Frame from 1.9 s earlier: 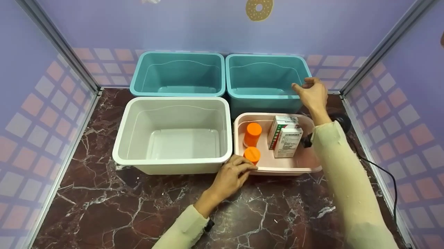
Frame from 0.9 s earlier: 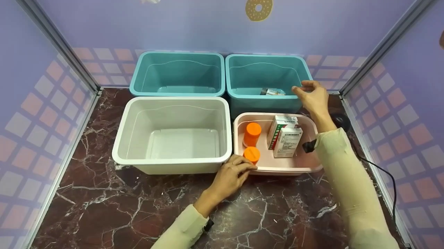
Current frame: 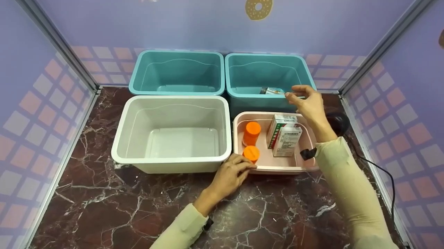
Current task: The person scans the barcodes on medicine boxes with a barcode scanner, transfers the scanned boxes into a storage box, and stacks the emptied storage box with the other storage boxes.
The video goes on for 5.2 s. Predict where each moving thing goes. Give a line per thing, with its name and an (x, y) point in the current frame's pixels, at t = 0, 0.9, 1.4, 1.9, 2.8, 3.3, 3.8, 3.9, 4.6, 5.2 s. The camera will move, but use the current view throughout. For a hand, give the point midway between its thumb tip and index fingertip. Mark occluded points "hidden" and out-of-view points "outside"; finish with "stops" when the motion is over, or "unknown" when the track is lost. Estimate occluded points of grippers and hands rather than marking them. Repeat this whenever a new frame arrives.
right hand: (286, 89) (280, 98) (278, 105) (276, 114) (268, 129) (261, 137) (257, 144) (256, 145) (253, 150) (249, 151)

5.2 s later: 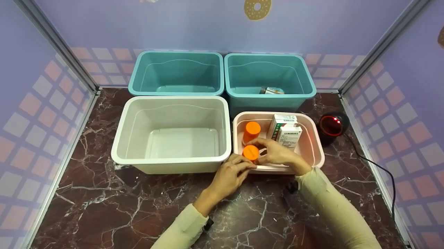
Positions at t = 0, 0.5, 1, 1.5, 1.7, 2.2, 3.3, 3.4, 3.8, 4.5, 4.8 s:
orange medicine bottle: (250, 154) (250, 154) (251, 154) (253, 151) (255, 148) (260, 142) (278, 132) (279, 131) (284, 130) (301, 125) (309, 123)
right hand: (249, 151) (248, 151) (249, 151) (252, 147) (254, 145) (261, 137) (278, 126) (280, 125) (286, 124) (303, 119) (313, 117)

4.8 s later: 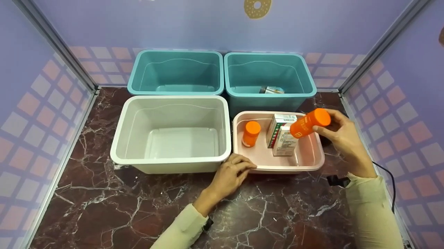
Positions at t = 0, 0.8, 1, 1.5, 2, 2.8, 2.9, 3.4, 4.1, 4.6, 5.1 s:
orange medicine bottle: (309, 123) (324, 119) (326, 119) (331, 118) (335, 120) (337, 123) (336, 124) (337, 126) (338, 128) stops
right hand: (313, 117) (328, 112) (330, 112) (334, 112) (339, 113) (340, 116) (340, 117) (341, 118) (343, 121) (345, 121) (347, 122)

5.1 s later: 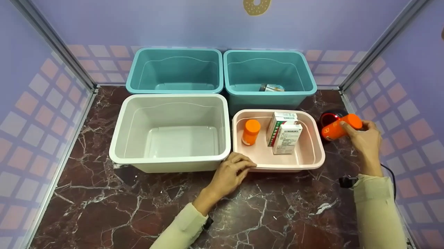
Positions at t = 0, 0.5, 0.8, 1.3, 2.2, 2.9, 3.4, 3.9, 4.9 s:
orange medicine bottle: (341, 127) (339, 126) (338, 125) (336, 124) (338, 120) (338, 113) (332, 107) (327, 100) (317, 86)
right hand: (348, 120) (346, 118) (344, 117) (341, 117) (342, 113) (343, 106) (337, 100) (332, 92) (321, 80)

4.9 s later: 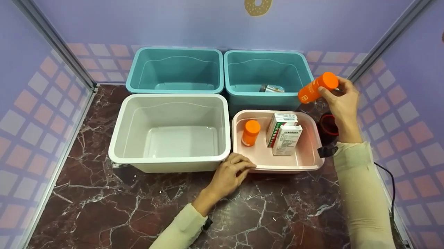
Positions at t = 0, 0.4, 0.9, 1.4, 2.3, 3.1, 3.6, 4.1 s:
orange medicine bottle: (318, 88) (313, 82) (309, 78) (304, 77) (294, 82) (290, 88) hidden hidden
right hand: (322, 81) (318, 76) (314, 72) (307, 71) (296, 77) (294, 78) stops

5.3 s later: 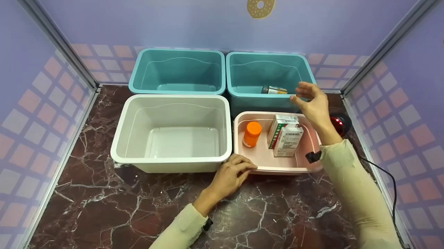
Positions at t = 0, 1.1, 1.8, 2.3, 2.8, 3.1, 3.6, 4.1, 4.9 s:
right hand: (291, 88) (282, 104) (271, 116) (264, 122) (258, 126) (257, 127) (258, 128) (257, 129) (253, 130)

